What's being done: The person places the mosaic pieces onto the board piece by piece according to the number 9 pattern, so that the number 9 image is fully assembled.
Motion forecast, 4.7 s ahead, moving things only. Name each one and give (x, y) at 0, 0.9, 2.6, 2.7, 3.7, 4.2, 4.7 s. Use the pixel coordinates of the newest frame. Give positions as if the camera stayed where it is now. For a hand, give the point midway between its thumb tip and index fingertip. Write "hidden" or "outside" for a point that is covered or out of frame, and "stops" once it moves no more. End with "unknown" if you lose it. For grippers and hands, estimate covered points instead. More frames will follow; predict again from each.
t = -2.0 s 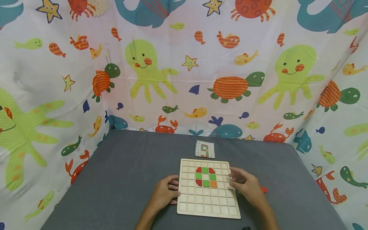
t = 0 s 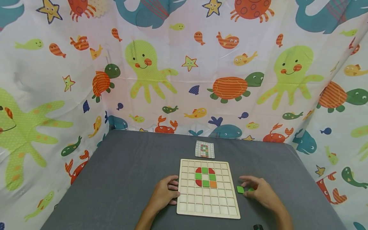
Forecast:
green square tile: (240, 190) (231, 186) (216, 191) stops
right hand: (241, 186) (232, 182) (217, 186) (217, 186) (222, 182) (232, 181) (243, 183)

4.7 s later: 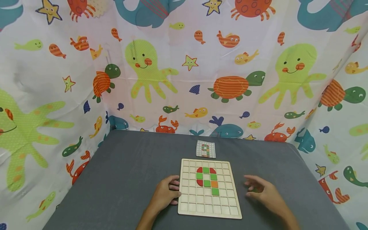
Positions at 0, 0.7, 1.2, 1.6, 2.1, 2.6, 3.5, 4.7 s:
green square tile: hidden (255, 192) (256, 192) (255, 193) (248, 192) (239, 192) (224, 198) (218, 200)
right hand: (245, 183) (254, 187) (256, 188) (255, 188) (247, 188) (239, 187) (223, 192) (217, 194)

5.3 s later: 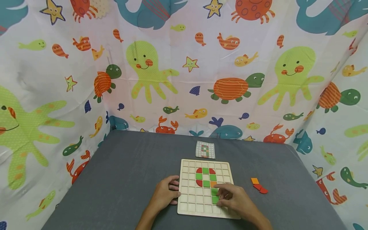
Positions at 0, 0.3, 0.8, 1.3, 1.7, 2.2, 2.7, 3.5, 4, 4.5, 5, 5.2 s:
red quarter-circle tile: (264, 190) (264, 190) (264, 190) hidden hidden hidden (262, 190) (263, 189) (262, 190) (260, 187) (250, 187) (246, 189)
right hand: (215, 193) (217, 189) (225, 180) (240, 177) (248, 177) (256, 180) (259, 183) (260, 184) (261, 184) (260, 182) (249, 182) (245, 184)

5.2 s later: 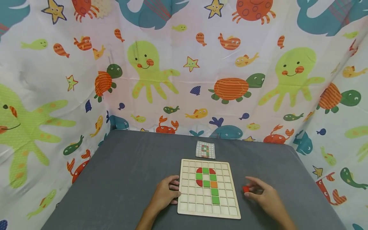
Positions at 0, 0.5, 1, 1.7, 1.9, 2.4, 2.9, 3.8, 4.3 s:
red quarter-circle tile: (246, 189) (235, 193) (227, 199) (220, 206) (219, 207) (218, 209) stops
right hand: (245, 184) (233, 189) (225, 191) (218, 200) (217, 201) (216, 202) (215, 202) (222, 187) (232, 175)

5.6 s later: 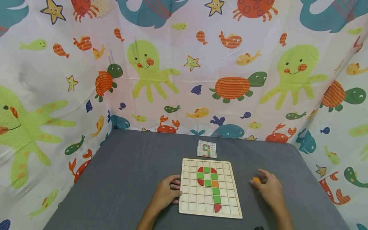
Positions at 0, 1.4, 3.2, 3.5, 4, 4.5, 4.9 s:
orange square tile: (256, 180) (250, 179) (214, 199) (212, 202) (210, 206) stops
right hand: (255, 174) (251, 174) (214, 193) (211, 198) (209, 200) (208, 202) (211, 196)

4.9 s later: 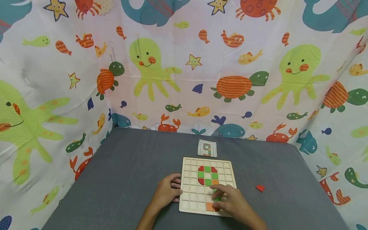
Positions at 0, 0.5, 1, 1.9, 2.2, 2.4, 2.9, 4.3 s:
red quarter-circle tile: (260, 188) (260, 188) (260, 188) hidden hidden hidden hidden (250, 183)
right hand: (211, 195) (219, 182) (232, 176) (251, 176) (256, 177) (258, 178) (259, 180) (250, 179)

